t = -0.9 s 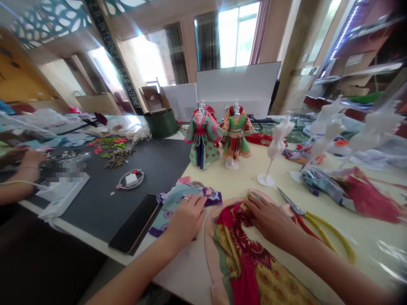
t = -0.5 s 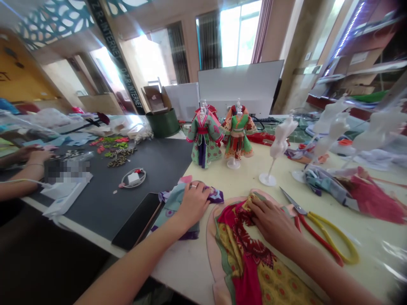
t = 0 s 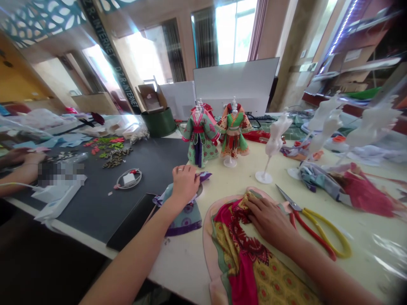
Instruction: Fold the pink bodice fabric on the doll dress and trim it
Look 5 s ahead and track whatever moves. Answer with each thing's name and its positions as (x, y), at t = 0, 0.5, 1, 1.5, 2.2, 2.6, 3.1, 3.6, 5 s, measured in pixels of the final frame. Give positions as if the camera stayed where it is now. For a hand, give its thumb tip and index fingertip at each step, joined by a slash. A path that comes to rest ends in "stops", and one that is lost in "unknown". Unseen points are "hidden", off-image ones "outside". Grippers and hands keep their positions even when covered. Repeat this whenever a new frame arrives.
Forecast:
pink and yellow circular doll dress fabric: (248, 248) (248, 247) (250, 250) (249, 235) (255, 234) (253, 230) (252, 230) (251, 230) (247, 220)
left hand: (197, 174)/(199, 172) (225, 202)/(224, 205) (240, 200)/(237, 199) (232, 170)/(233, 169) (252, 233)/(246, 232) (240, 230)/(237, 231) (238, 228)/(238, 221) (238, 224)/(237, 218) (231, 203)/(234, 205)
right hand: (251, 213)/(243, 203) (259, 211)/(257, 215) (266, 252)/(268, 253) (269, 212)/(268, 218) (267, 208)/(266, 212) (281, 202)/(274, 203) (263, 212)/(259, 214) (267, 207)/(263, 212) (266, 212)/(266, 217)

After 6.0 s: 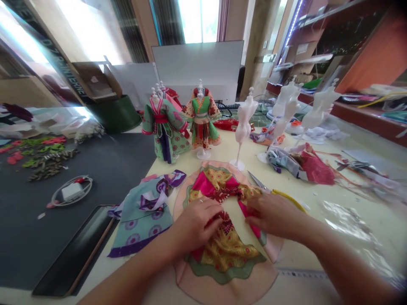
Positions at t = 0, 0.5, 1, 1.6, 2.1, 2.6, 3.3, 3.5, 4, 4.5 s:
left hand: (222, 219)/(226, 212) (219, 220)/(222, 201) (218, 221)/(222, 201) (217, 221)/(220, 196) (218, 224)/(219, 197) (220, 226)/(221, 200) (217, 221)/(216, 196) (219, 229)/(216, 194) (205, 200)/(205, 180) (229, 162)/(231, 160)
right hand: (249, 215)/(254, 217) (258, 202)/(264, 209) (256, 194)/(252, 198) (252, 201)/(249, 208) (246, 209)/(247, 216) (245, 208)/(245, 215) (244, 207)/(246, 213) (243, 207)/(243, 213) stops

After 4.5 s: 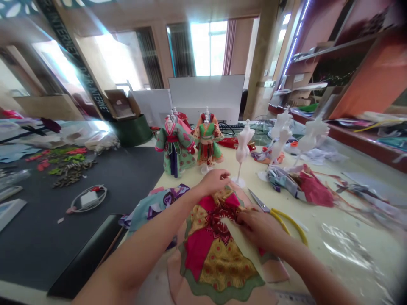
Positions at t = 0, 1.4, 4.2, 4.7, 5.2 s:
left hand: (230, 180)/(231, 178) (229, 290)/(241, 273) unknown
right hand: (243, 222)/(241, 228) (259, 304)/outside outside outside unknown

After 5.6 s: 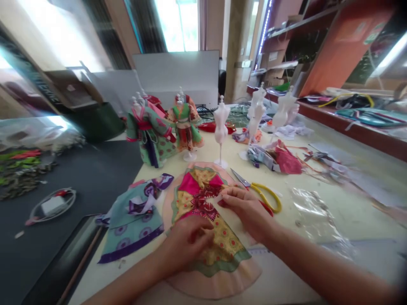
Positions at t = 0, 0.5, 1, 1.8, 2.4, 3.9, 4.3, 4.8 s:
small white tape strip: (214, 201) (211, 197) (207, 203) (211, 209) (211, 206) (202, 181) (223, 195) (223, 197)
left hand: (212, 232)/(215, 229) (208, 201)/(207, 197) (203, 205)/(204, 208) (200, 216)/(208, 211) (202, 211)/(209, 208) (208, 212)/(201, 183) (221, 234)/(224, 195) (219, 236)/(223, 197)
right hand: (223, 196)/(223, 198) (220, 195)/(216, 192) (215, 204)/(212, 203) (218, 203)/(214, 204) (215, 206)/(213, 205) (232, 189)/(227, 189) (238, 182)/(234, 181) (231, 182)/(233, 185)

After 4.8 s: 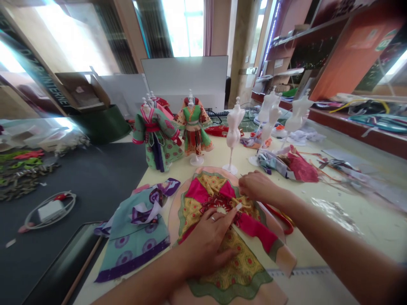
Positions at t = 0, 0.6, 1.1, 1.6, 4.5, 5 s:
scissors with red and yellow handles: (275, 210) (275, 210) (275, 210) (275, 210) (281, 246) (285, 245)
small white tape strip: (238, 207) (240, 210) (240, 209) (239, 208) (217, 193) (209, 193)
left hand: (235, 253)/(239, 207) (236, 254)/(240, 211) (236, 252)/(239, 212) (234, 249)/(239, 210) (216, 218)/(218, 195) (211, 203)/(207, 197)
right hand: (244, 190)/(245, 193) (241, 174)/(241, 175) (247, 212)/(247, 211) (244, 205)/(245, 211) (292, 250)/(285, 264) (302, 268)/(270, 241)

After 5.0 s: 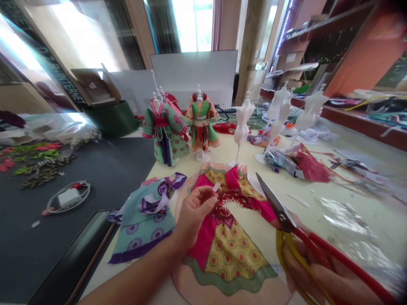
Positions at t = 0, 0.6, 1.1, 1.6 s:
scissors with red and yellow handles: (296, 236) (257, 218) (250, 225) (247, 226)
left hand: (218, 197)/(214, 191) (208, 191)/(207, 195) (209, 192)/(207, 197) (211, 194)/(209, 198)
right hand: (309, 263)/(276, 237) (257, 247)/(248, 213) (249, 249)/(240, 215) (247, 249)/(235, 216)

